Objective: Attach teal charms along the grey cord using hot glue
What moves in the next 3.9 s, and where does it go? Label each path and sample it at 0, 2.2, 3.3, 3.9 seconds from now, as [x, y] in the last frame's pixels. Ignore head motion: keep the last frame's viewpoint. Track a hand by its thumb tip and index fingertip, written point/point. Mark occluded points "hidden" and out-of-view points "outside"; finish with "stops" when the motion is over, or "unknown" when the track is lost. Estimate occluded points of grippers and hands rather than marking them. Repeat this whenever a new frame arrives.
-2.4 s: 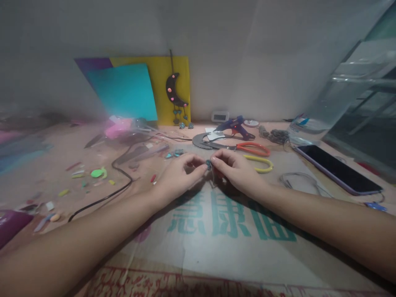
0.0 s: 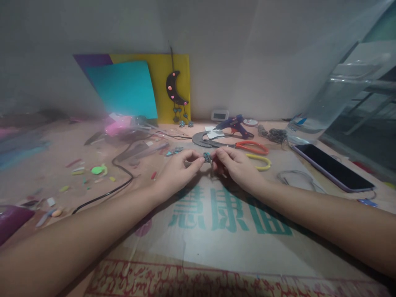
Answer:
grey cord: [212, 171] [270, 209] [273, 217] [271, 216]

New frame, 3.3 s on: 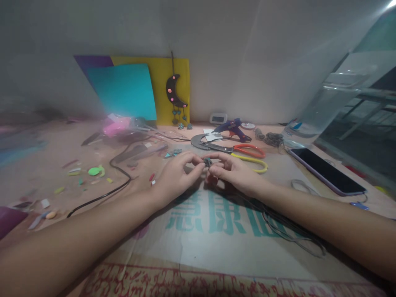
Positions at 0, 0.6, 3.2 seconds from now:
grey cord: [269, 219] [267, 218] [266, 211]
right hand: [207, 170]/[202, 160] [208, 165]/[213, 166] unknown

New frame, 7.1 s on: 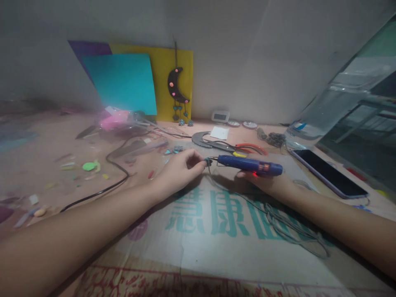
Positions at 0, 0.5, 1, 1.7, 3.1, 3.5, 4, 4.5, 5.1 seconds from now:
small teal charm: [208, 162] [208, 162] [208, 160] [207, 161] [209, 163] [210, 163] [203, 153] [205, 156] [206, 156]
grey cord: [272, 216] [273, 216] [273, 213] [274, 214] [267, 211] [273, 213] [264, 211] [265, 209] [261, 210]
blue hot glue gun: [248, 167] [248, 167] [254, 157] [264, 140] hidden [237, 125] stops
left hand: [205, 162]/[202, 166] [205, 163]/[202, 166] [205, 161]/[202, 164] [206, 162]/[202, 165] [204, 164]/[204, 166] [206, 163]/[204, 167] [200, 155]/[199, 159] stops

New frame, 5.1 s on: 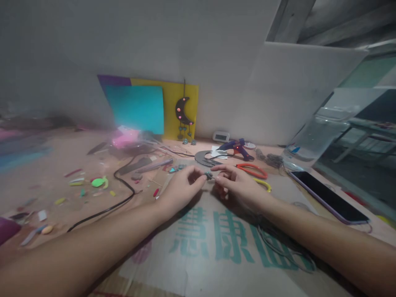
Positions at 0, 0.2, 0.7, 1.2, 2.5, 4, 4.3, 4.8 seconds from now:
small teal charm: [209, 176] [210, 179] [211, 179] [211, 179] [202, 170] [207, 157] [176, 125] [97, 94]
grey cord: [263, 233] [265, 236] [266, 240] [265, 239] [266, 200] [225, 179] [271, 198] [201, 154]
left hand: [205, 176]/[204, 179] [208, 179]/[206, 182] [210, 180]/[209, 183] [210, 180]/[208, 184] [204, 170]/[200, 176] [208, 151]/[214, 164] [175, 124]/[175, 135] [99, 96]/[100, 99]
right hand: [212, 177]/[210, 172] [211, 180]/[210, 180] [211, 180]/[213, 184] [212, 180]/[213, 184] unknown

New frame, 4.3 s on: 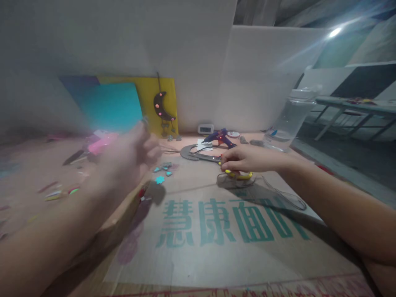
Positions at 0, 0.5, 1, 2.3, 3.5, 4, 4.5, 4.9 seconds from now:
small teal charm: [145, 124] [50, 99] [109, 106] [186, 165] [195, 175] stops
grey cord: [244, 181] [180, 150] [202, 168] [201, 168] [261, 161] stops
left hand: [145, 123]/[144, 134] [55, 101]/[55, 104] [108, 104]/[106, 113] [190, 163]/[184, 172] [195, 177]/[194, 179] [196, 177]/[192, 181] [197, 179]/[196, 179] [195, 176]/[195, 179]
right hand: [222, 169]/[228, 175] [263, 154]/[270, 159] [265, 136]/[267, 140] [208, 187]/[212, 188] [196, 178]/[200, 178] [197, 173]/[196, 177] [196, 175]/[200, 177] [195, 177]/[199, 178]

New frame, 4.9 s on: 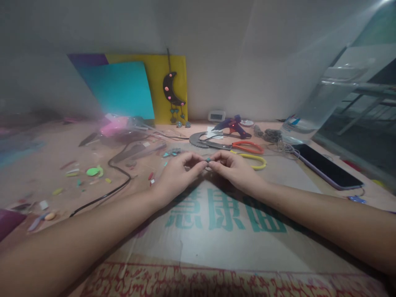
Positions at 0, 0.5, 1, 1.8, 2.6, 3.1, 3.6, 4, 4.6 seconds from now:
grey cord: [283, 148] [283, 148] [281, 148] [284, 148] [284, 150] [282, 150] [288, 148] [290, 148] [291, 148]
right hand: [206, 163]/[210, 165] [207, 162]/[210, 164] [207, 162]/[211, 165] [206, 165]/[207, 165] [207, 166]/[209, 169] [221, 148]/[217, 147] [218, 158]/[217, 153] [222, 163]/[218, 159] [225, 162]/[229, 165]

